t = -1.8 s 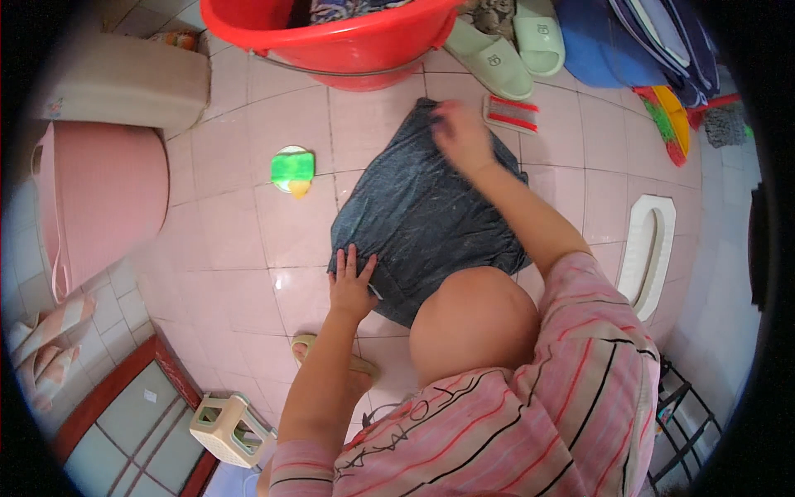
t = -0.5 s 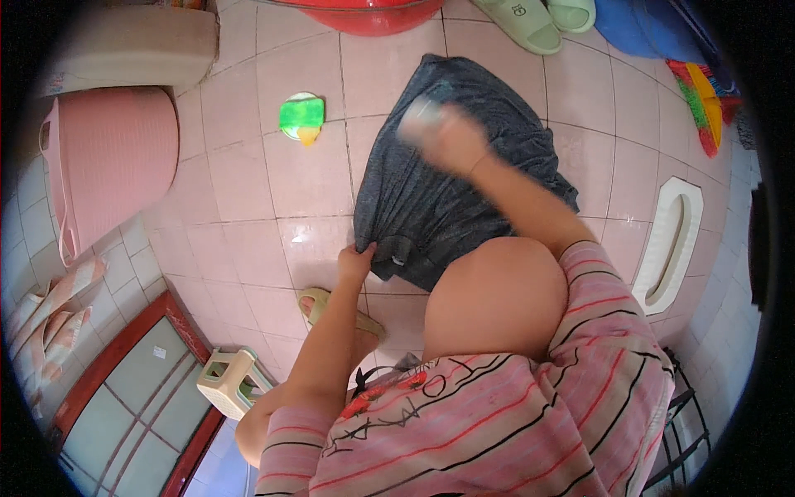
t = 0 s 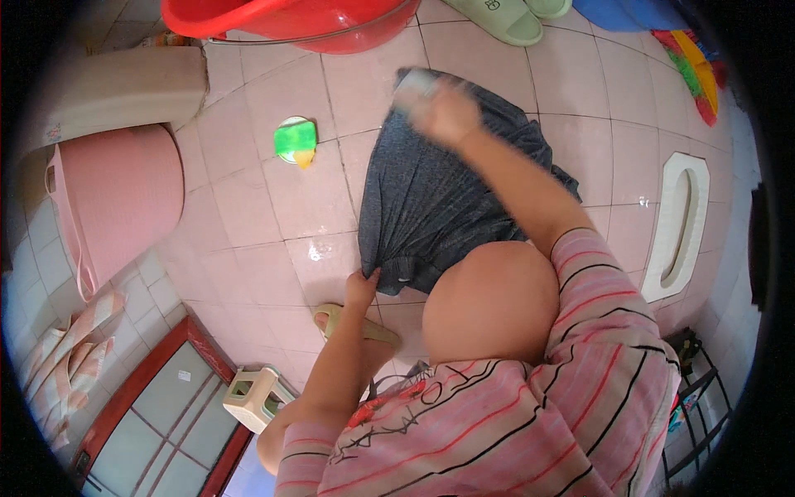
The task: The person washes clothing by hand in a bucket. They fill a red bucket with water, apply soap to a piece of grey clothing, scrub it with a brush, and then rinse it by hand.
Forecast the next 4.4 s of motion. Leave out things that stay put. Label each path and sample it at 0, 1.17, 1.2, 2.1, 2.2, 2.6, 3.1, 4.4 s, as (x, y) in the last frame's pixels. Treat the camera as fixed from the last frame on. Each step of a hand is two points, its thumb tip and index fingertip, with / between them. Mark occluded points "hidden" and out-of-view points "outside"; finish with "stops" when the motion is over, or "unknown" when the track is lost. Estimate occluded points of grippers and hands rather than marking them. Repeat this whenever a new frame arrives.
dark grey shorts: (445, 186) (443, 181) (455, 163) (445, 175) (451, 163) (442, 173) (438, 179) (449, 142)
scrub brush with red bristles: (419, 94) (455, 124) (429, 161) (477, 111) (400, 211) (473, 101) (468, 121) (419, 206)
left hand: (384, 264)/(376, 268) (356, 226)/(354, 228) (376, 227)/(367, 229) (378, 241)/(368, 247) (375, 243)/(363, 250) (375, 242)/(368, 251) (370, 238)/(364, 247) (410, 221)/(392, 220)
right hand: (429, 122)/(422, 103) (486, 101)/(495, 76) (483, 109)/(494, 84) (462, 146)/(454, 124) (420, 204)/(402, 190) (461, 130)/(456, 104) (458, 147)/(459, 130) (430, 218)/(407, 200)

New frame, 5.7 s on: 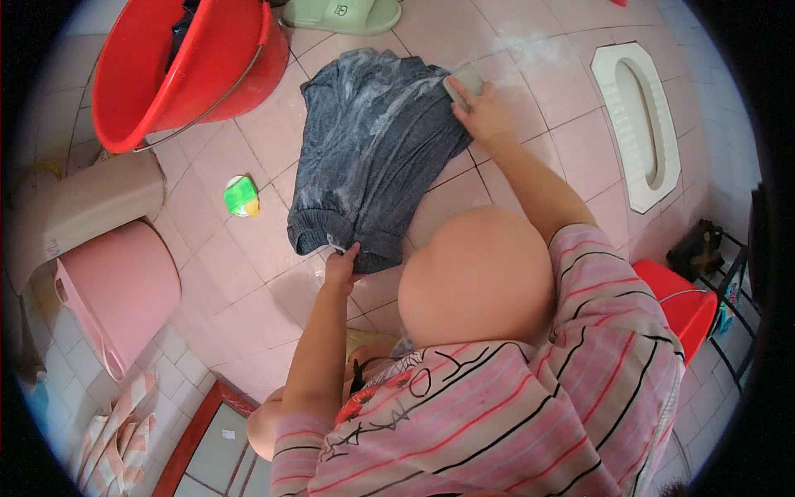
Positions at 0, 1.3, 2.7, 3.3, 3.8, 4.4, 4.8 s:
dark grey shorts: (373, 152) (382, 154) (391, 172) (390, 180) (385, 179) (393, 183) (375, 173)
scrub brush with red bristles: (465, 89) (386, 197) (387, 74) (341, 98) (323, 99) (333, 153) (385, 80)
left hand: (358, 243)/(356, 244) (371, 264)/(368, 271) (367, 271)/(359, 279) (361, 275)/(352, 283) (347, 272)/(340, 281) (323, 259)/(322, 274) (284, 243)/(279, 259)
right hand: (455, 112)/(453, 84) (400, 203)/(375, 193) (385, 101)/(372, 82) (346, 126)/(331, 108) (327, 132)/(309, 115) (354, 168)/(334, 154) (386, 101)/(377, 77)

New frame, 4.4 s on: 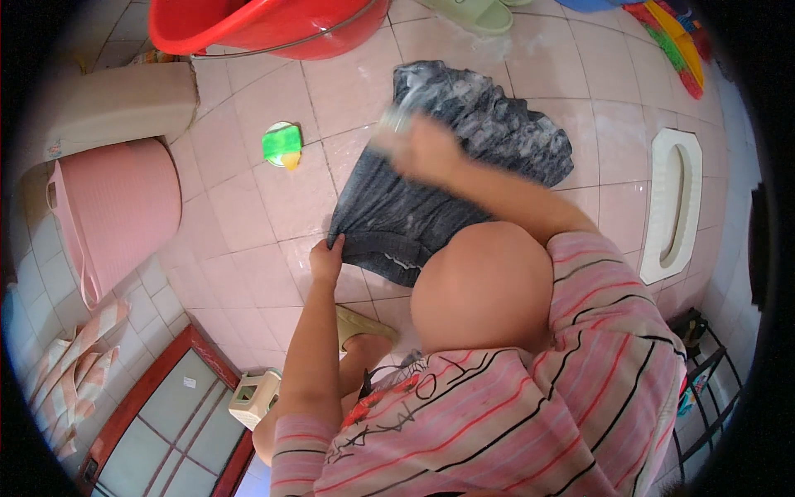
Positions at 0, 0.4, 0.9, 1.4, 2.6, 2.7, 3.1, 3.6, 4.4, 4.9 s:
dark grey shorts: (441, 180) (428, 165) (440, 150) (441, 145) (437, 186) (437, 186) (437, 186) (437, 186) (447, 153) (449, 153)
scrub brush with red bristles: (395, 132) (471, 80) (395, 196) (425, 144) (487, 108) (479, 105) (487, 107) (492, 109) (422, 199) (450, 166)
left hand: (345, 234)/(338, 248) (308, 205)/(297, 220) (378, 207)/(371, 212) (366, 222)/(361, 222) unknown
right hand: (412, 154)/(397, 133) (464, 100)/(464, 73) (410, 213)/(388, 191) (434, 178)/(422, 155) (479, 126)/(475, 96) (478, 127)/(475, 98) (478, 126)/(476, 97) (481, 129)/(482, 98) (425, 218)/(410, 195) (448, 197)/(443, 168)

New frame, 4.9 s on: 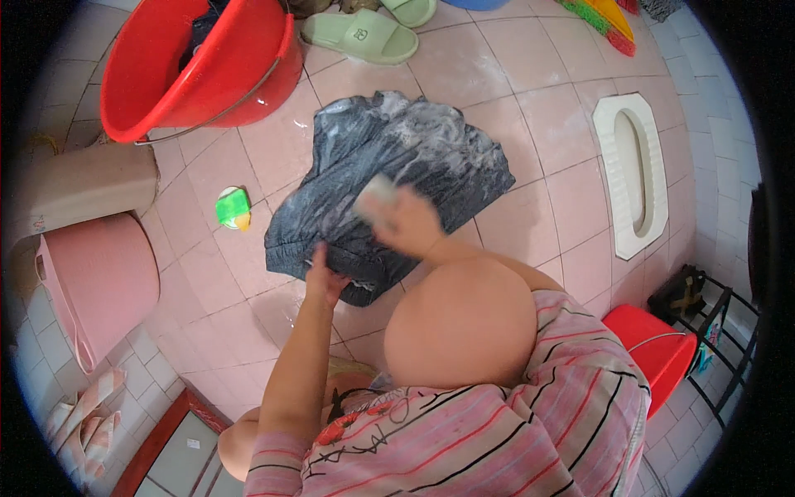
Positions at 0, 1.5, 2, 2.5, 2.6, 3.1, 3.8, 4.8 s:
dark grey shorts: (385, 186) (367, 194) (376, 203) (375, 201) (384, 195) (381, 201) (383, 196) (384, 181)
scrub brush with red bristles: (378, 200) (392, 183) (378, 156) (375, 119) (320, 203) (308, 187) (306, 232) (346, 250)
left hand: (326, 251)/(330, 256) (329, 272)/(332, 280) (351, 279)/(348, 282) (353, 284)/(351, 292) (338, 268)/(344, 275) (325, 278)/(320, 289) (316, 294)/(310, 304) (338, 262)/(321, 266)
right hand: (384, 230)/(371, 204) (394, 219)/(383, 193) (376, 192)/(363, 165) (368, 151)/(360, 123) (339, 225)/(318, 210) (323, 213)/(302, 195) (323, 238)/(305, 230) (362, 256)/(333, 245)

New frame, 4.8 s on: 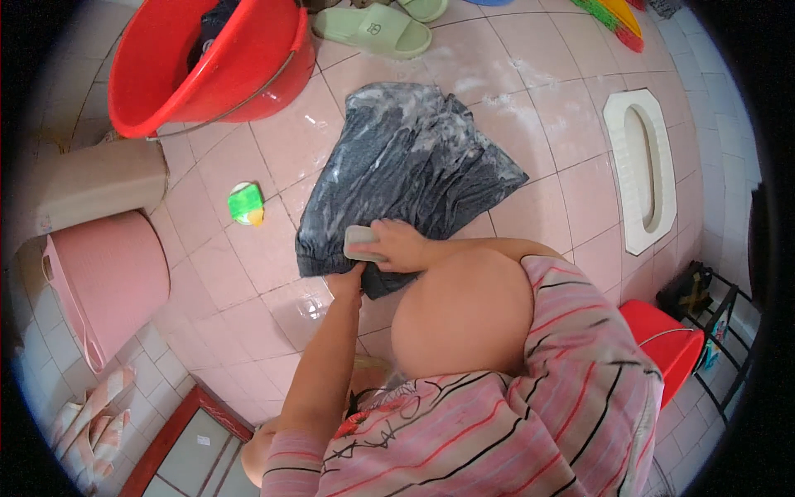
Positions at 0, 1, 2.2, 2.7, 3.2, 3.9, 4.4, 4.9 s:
dark grey shorts: (400, 176) (399, 171) (396, 174) (400, 170) (391, 177) (399, 184) (377, 204) (360, 235)
scrub brush with red bristles: (364, 244) (382, 232) (482, 158) (473, 165) (429, 185) (491, 120) (382, 118) (353, 63)
left hand: (355, 256)/(336, 260) (360, 247)/(348, 242) (343, 259)/(336, 270) (340, 261)/(337, 269) (345, 264)/(341, 270) (352, 272)/(341, 271) (331, 295)/(313, 277) (288, 320)/(294, 282)
right hand: (380, 250)/(351, 239) (411, 242)/(394, 225) (464, 191)/(458, 167) (465, 191)/(457, 169) (443, 209)/(427, 186) (473, 138)/(474, 112) (394, 136)/(375, 109) (390, 212)/(344, 198)

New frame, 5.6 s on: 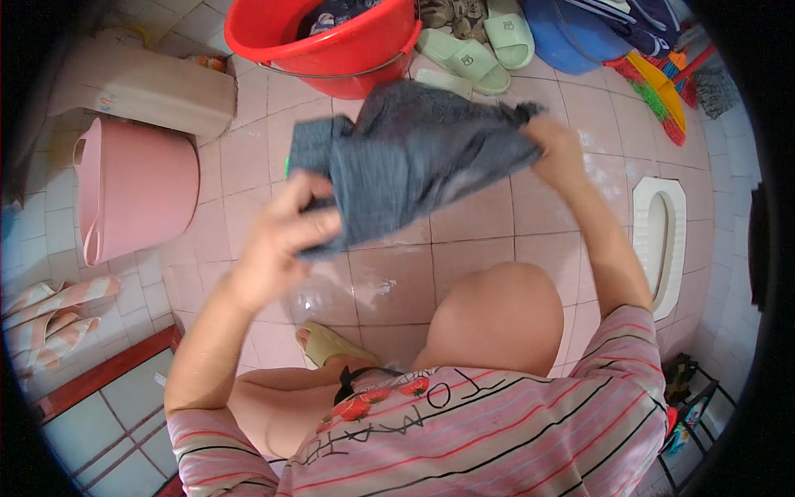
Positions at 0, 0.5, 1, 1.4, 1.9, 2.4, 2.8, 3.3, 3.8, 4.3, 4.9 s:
dark grey shorts: (416, 155) (413, 207) (422, 194) (422, 195) (425, 201) (421, 202) (421, 204) (419, 201) (430, 201) (427, 198) (421, 204)
scrub brush with red bristles: (445, 82) (445, 82) (445, 82) (445, 82) (445, 82) (445, 82) (445, 82) (445, 82) (442, 80) (382, 248) (376, 190)
green soap bar: (288, 166) (288, 166) (295, 162) (366, 201) (382, 235) (417, 193) (428, 176) (295, 167) (307, 157) stops
left hand: (313, 240)/(344, 225) (364, 263)/(340, 234) (376, 271)/(356, 255) (364, 267)/(354, 261) (371, 284)/(352, 265) (371, 279)/(351, 266) (376, 281)/(354, 268) (378, 283)/(355, 270) (380, 280)/(355, 268) (368, 275)/(355, 271) (363, 284)/(352, 293)
right hand: (521, 150)/(518, 135) (383, 182)/(376, 172) (308, 167)/(289, 161) (378, 213)/(367, 207) (385, 231)/(384, 225) (415, 210)/(414, 202) (432, 185)/(420, 169) (321, 178)/(305, 165) (444, 96)/(439, 83) (394, 251)/(372, 233) (393, 206)/(382, 188)

